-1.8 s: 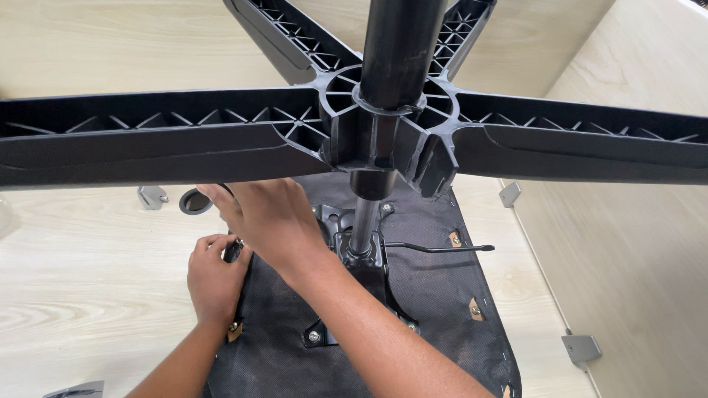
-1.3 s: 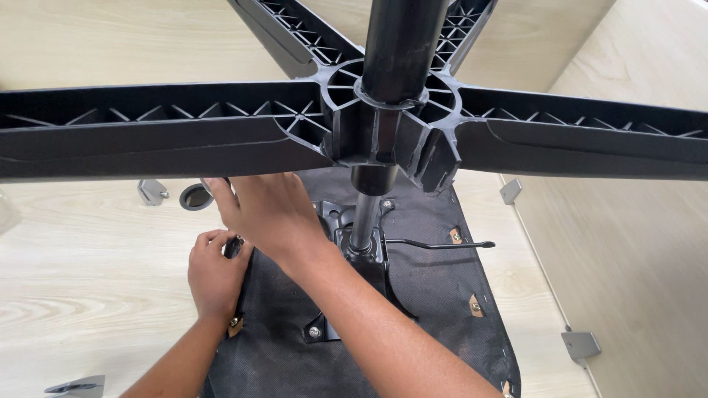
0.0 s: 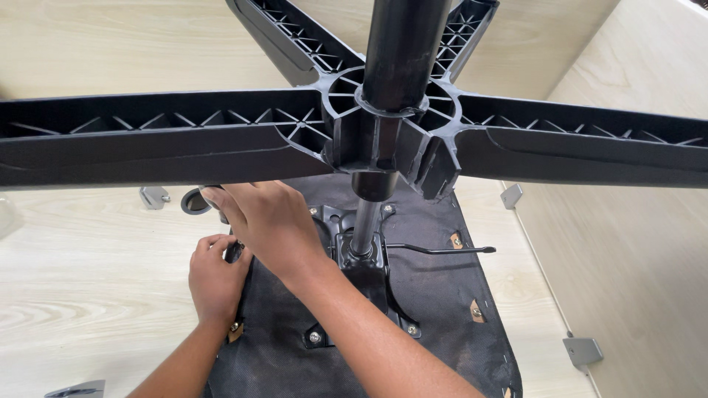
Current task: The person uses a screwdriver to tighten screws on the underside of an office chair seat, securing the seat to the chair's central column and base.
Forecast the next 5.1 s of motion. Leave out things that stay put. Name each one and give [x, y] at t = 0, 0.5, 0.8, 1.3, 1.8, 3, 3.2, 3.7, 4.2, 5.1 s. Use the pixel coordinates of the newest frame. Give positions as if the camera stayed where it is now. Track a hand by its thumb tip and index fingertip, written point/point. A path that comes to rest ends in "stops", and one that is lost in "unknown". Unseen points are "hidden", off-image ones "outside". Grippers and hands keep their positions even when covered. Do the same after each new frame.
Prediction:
right hand: [208, 195]/[232, 211] [204, 204]/[228, 197] [201, 207]/[216, 185] [203, 199]/[231, 207] [204, 205]/[221, 195] [200, 202]/[215, 181] [209, 200]/[211, 195] [191, 212]/[190, 182] [193, 195]/[204, 194] [198, 205]/[197, 190]

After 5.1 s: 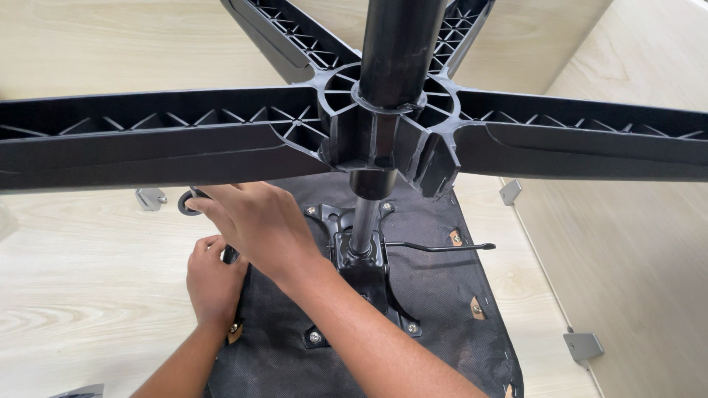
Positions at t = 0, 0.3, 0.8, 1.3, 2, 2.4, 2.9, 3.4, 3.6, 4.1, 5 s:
right hand: [197, 207]/[195, 191] [200, 209]/[197, 188] [196, 200]/[191, 187] [199, 203]/[205, 199] [191, 198]/[202, 202] [200, 197]/[199, 189] [198, 193]/[213, 207] [199, 198]/[207, 200] [196, 199]/[209, 209] [202, 196]/[208, 200] [198, 195]/[212, 210]

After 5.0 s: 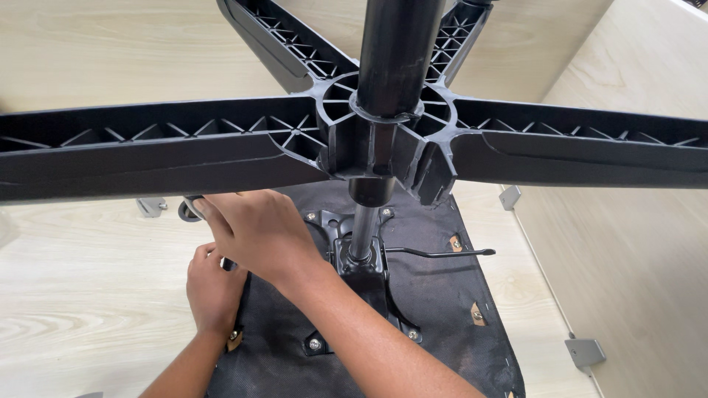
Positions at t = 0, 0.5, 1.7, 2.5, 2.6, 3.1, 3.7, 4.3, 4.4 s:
black-handled screwdriver: [199, 207] [200, 208] [202, 205] [208, 204] [212, 207] [210, 205] [208, 204] [216, 205] [214, 206]
right hand: [197, 203]/[211, 218] [211, 207]/[200, 198] [196, 212]/[199, 206] [193, 212]/[212, 209] [186, 214]/[217, 212] [191, 215]/[222, 216] [193, 211]/[216, 214] [197, 211]/[226, 223] [194, 209]/[214, 205]

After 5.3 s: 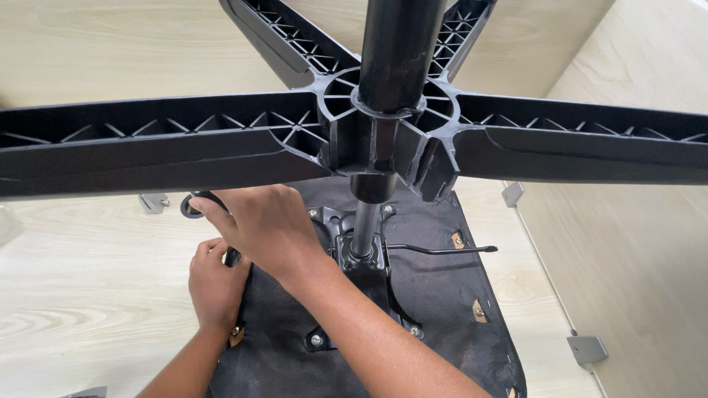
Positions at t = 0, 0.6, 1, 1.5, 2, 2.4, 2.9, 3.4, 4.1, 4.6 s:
right hand: [202, 202]/[216, 214] [194, 198]/[221, 202] [199, 198]/[211, 201] [207, 201]/[223, 214] [204, 203]/[223, 215] [211, 200]/[223, 212] [219, 200]/[221, 206] [231, 207]/[216, 200] [211, 198]/[225, 208] [210, 202]/[232, 206]

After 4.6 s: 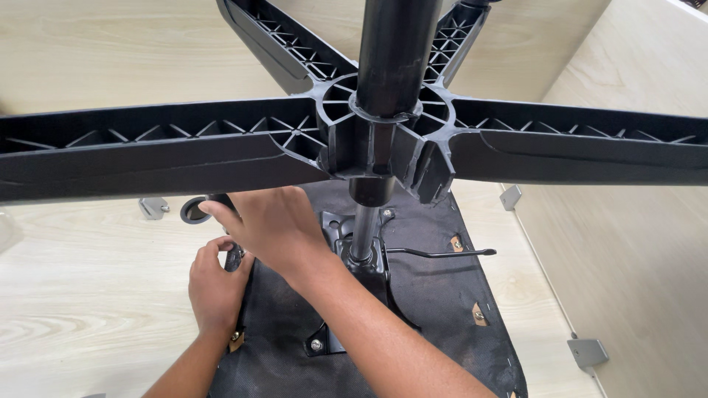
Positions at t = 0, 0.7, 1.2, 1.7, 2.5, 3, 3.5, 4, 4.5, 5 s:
black-handled screwdriver: [222, 202] [225, 213] [220, 202] [218, 201] [217, 203] [220, 203] [220, 201] [218, 204] [219, 208] [227, 217]
right hand: [209, 206]/[232, 210] [225, 195]/[227, 200] [211, 207]/[237, 226] [204, 203]/[225, 209] [206, 206]/[223, 208] [210, 207]/[227, 216] [210, 205]/[233, 223] [220, 202]/[231, 218] [237, 206]/[241, 222] [217, 200]/[233, 204]

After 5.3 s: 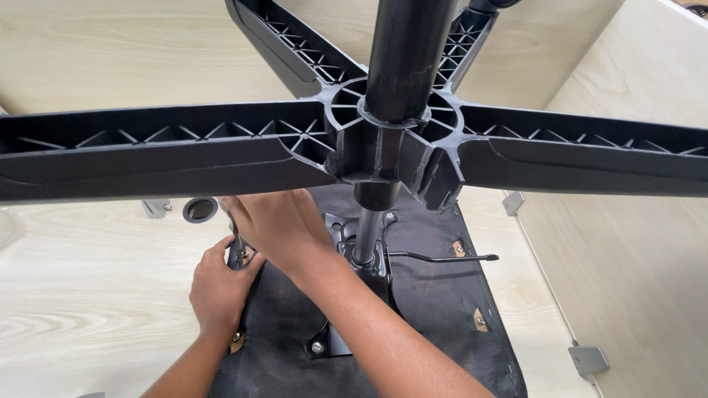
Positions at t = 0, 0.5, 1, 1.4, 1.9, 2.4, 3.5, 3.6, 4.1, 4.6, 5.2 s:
black-handled screwdriver: [229, 214] [227, 210] [226, 204] [235, 205] [245, 207] [234, 207] [239, 205] [232, 207] [240, 206] stops
right hand: [220, 196]/[232, 198] [230, 202]/[240, 220] [224, 205]/[230, 206] [220, 206]/[240, 212] [225, 208]/[253, 224] [230, 208]/[236, 198] [226, 210]/[245, 217] [237, 212]/[242, 216] [218, 210]/[246, 226] [229, 214]/[247, 216] [236, 208]/[250, 220]

